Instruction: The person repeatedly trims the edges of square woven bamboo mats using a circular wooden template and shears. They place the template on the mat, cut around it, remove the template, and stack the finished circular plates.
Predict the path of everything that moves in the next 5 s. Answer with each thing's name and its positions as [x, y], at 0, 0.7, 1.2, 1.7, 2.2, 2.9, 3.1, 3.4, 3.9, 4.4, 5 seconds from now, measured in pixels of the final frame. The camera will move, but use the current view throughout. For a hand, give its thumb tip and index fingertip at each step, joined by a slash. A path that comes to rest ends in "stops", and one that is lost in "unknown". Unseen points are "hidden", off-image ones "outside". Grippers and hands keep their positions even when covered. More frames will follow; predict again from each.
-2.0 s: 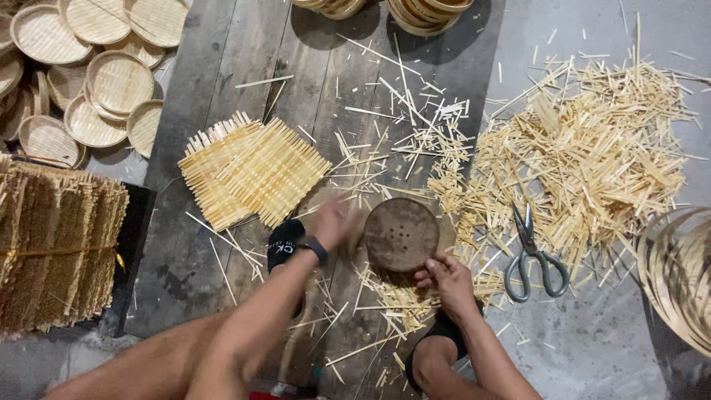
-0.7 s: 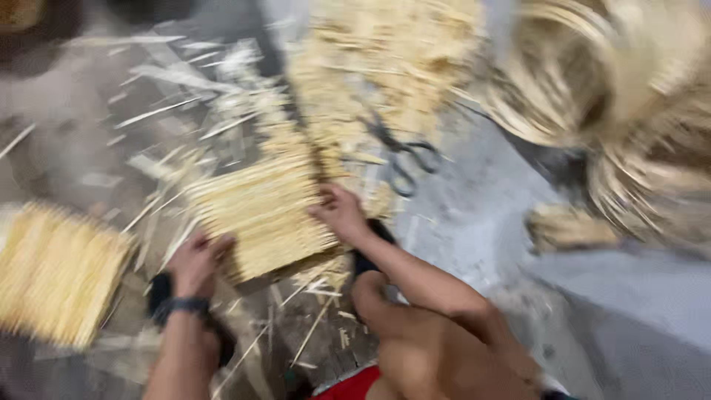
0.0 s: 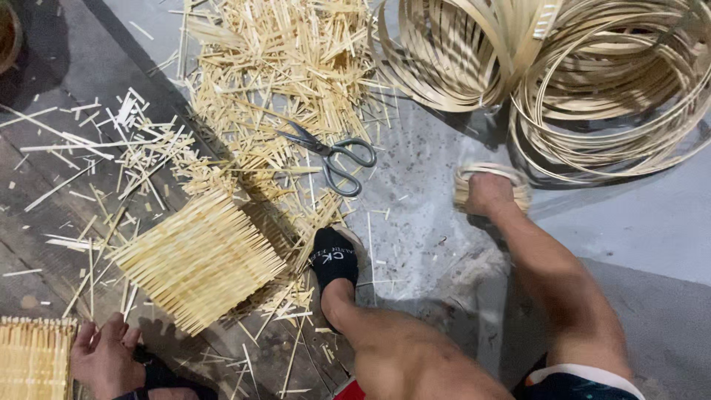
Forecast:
bundle of small bamboo rings: [491, 189] [425, 184] stops
thin bamboo ring: hidden [352, 194] [355, 192] [570, 359] [536, 325] hidden hidden hidden hidden hidden hidden
thin bamboo ring: hidden hidden hidden hidden [418, 185] [292, 315] [290, 320] [273, 298] [234, 277] [224, 251] [218, 247]
left hand: [116, 313]/[91, 317] [97, 330]/[70, 330] [104, 320]/[81, 321] [107, 299]/[77, 298] [47, 311]/[49, 302] [150, 222]/[205, 278] [162, 259]/[211, 295] [170, 259]/[215, 265] [165, 262]/[179, 279] [159, 266]/[160, 266] [179, 266]/[169, 263]
right hand: [469, 198]/[477, 187] [417, 222]/[427, 202] [361, 221]/[358, 218] [502, 317]/[518, 304] [441, 178]/[453, 175] [219, 291]/[201, 277] [209, 309]/[190, 302] [226, 264]/[218, 245] [239, 208]/[253, 229] [255, 217]/[258, 208] [247, 219]/[249, 211]

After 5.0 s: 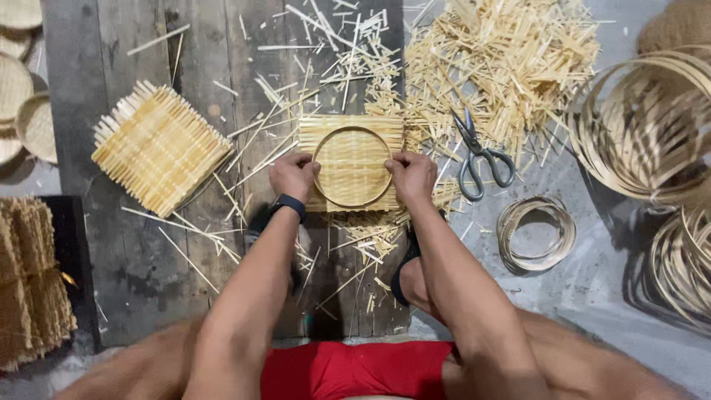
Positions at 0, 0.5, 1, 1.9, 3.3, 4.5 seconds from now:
woven bamboo mat: [351, 163] [351, 163] [367, 155] [355, 164] [366, 166] [376, 168]
metal shears: [478, 154] [478, 154] [478, 154] [478, 154] [444, 181] [405, 164]
left hand: [317, 161]/[311, 154] [317, 165]/[311, 159] [348, 132]/[351, 122] [351, 127]/[351, 137] [381, 196]/[369, 149] [355, 202]/[360, 148]
right hand: [388, 160]/[393, 155] [386, 160]/[393, 157] [346, 204]/[353, 163] [364, 119]/[364, 134] [437, 195]/[453, 190] [424, 183]/[440, 174]

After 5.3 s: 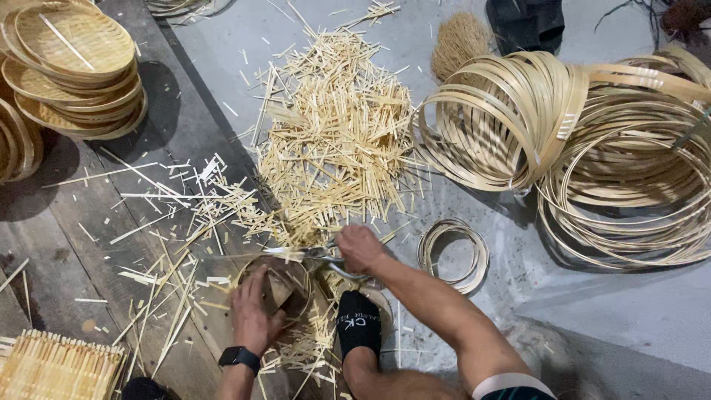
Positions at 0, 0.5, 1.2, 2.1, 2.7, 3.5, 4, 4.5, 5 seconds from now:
round wooden template: [274, 289] [267, 283] [270, 280] [272, 284] [269, 280] [298, 285] [304, 281] [292, 280] [301, 288]
metal shears: [315, 257] [323, 249] [331, 246] [319, 245] [355, 223] stops
left hand: [284, 314]/[264, 264] [292, 299]/[240, 269] [297, 302]/[253, 263] [304, 303]/[279, 264] [277, 274]/[248, 249] [267, 259]/[259, 258] [278, 288]/[269, 296] [293, 301]/[295, 299] [272, 292]/[264, 280]
right hand: [340, 260]/[344, 243] [337, 260]/[343, 237] [342, 254]/[349, 237] [340, 254]/[349, 232] [361, 246]/[376, 219] [310, 261]/[314, 256] [322, 257]/[324, 263] [322, 281]/[323, 285] [302, 290]/[306, 256]

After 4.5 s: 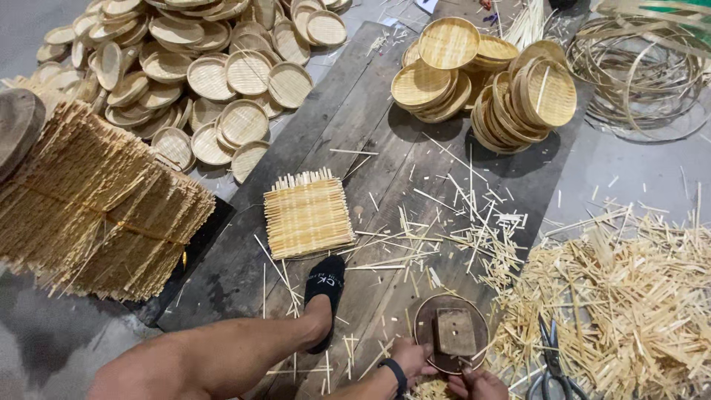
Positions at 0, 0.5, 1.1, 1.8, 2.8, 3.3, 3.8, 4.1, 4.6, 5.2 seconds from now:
round wooden template: [451, 332] [472, 353] [486, 382] [447, 345] [438, 328] [433, 328] hidden hidden hidden hidden
woven bamboo mat: hidden [459, 327] [415, 260] hidden hidden hidden hidden hidden hidden hidden
woven bamboo mat: [308, 217] [308, 217] [308, 217] [308, 217] [305, 175] [357, 184] [428, 327] [419, 326] [398, 308] [435, 322]
thin bamboo ring: hidden [459, 327] [415, 260] hidden hidden hidden hidden hidden hidden hidden
left hand: [434, 344]/[434, 344] [467, 331]/[461, 315] [415, 221]/[419, 221] [439, 317]/[433, 318] [306, 195]/[301, 192] [365, 223]/[363, 225] [401, 315]/[391, 293] [394, 310]/[390, 304] [379, 295]/[370, 277] [446, 305]/[452, 292]
right hand: [462, 361]/[456, 364] [456, 350]/[479, 334] [500, 391]/[499, 360] [485, 355]/[467, 344] [473, 364]/[459, 365] [504, 366]/[479, 357] [460, 352]/[465, 347] [456, 351]/[463, 347] outside outside

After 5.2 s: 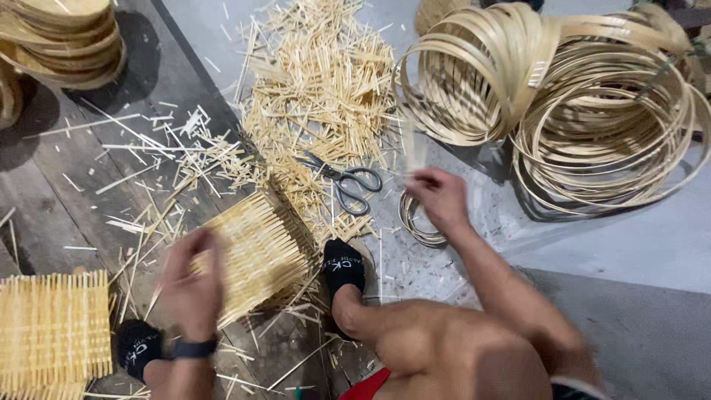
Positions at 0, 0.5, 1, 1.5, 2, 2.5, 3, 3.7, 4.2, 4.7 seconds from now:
woven bamboo mat: [251, 256] [251, 256] [251, 256] [251, 256] [251, 256] [251, 256] [251, 256] [251, 256] [261, 245] [258, 256]
thin bamboo ring: [413, 150] [288, 282] [270, 312] [228, 258] [226, 246] [255, 256] [253, 252] [256, 256] [261, 256] [261, 257]
left hand: [212, 246]/[203, 234] [204, 257]/[225, 269] [161, 255]/[197, 282] [143, 243]/[162, 253] [163, 248]/[175, 253] [218, 269]/[209, 267] [218, 265]/[209, 263] [217, 251]/[210, 246] [233, 226]/[235, 222] [234, 222]/[237, 231]
right hand: [403, 185]/[407, 180] [231, 258]/[234, 242] [200, 296]/[209, 284] [264, 195]/[259, 218] [267, 217]/[266, 216] [284, 231]/[287, 223] [279, 226]/[281, 219] [272, 260]/[262, 228] [261, 294]/[243, 255] [240, 212]/[257, 223]

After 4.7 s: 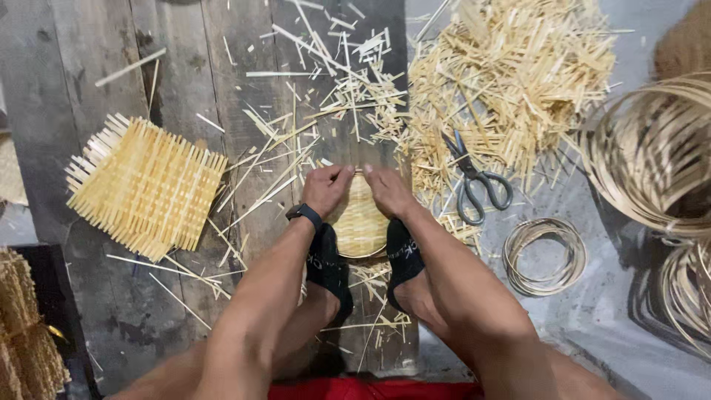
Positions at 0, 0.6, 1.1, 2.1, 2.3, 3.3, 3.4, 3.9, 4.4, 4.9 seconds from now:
round wooden template: hidden [355, 212] [359, 205] [367, 201] [369, 202] [377, 209] [375, 205] [374, 205] [369, 205] [379, 206]
woven bamboo mat: [359, 213] [358, 220] [362, 207] [370, 204] [372, 204] [377, 209] [374, 205] [370, 207] [368, 205] [378, 203]
metal shears: [473, 178] [473, 178] [475, 190] [422, 203] [427, 199] [416, 190] [426, 192] [432, 193] [424, 191] [418, 189]
left hand: [351, 167]/[346, 175] [350, 253]/[349, 236] [376, 226]/[346, 182] [393, 222]/[348, 181] [395, 220]/[345, 184] [374, 235]/[388, 181] [368, 233]/[389, 185] [382, 235]/[373, 182] [368, 235]/[382, 182] [380, 231]/[367, 178]
right hand: [364, 162]/[367, 177] [491, 218]/[500, 206] [464, 215]/[473, 201] [432, 223]/[453, 206] [437, 216]/[454, 202] [434, 206]/[450, 188] [437, 204]/[451, 189] [440, 206]/[455, 192] stops

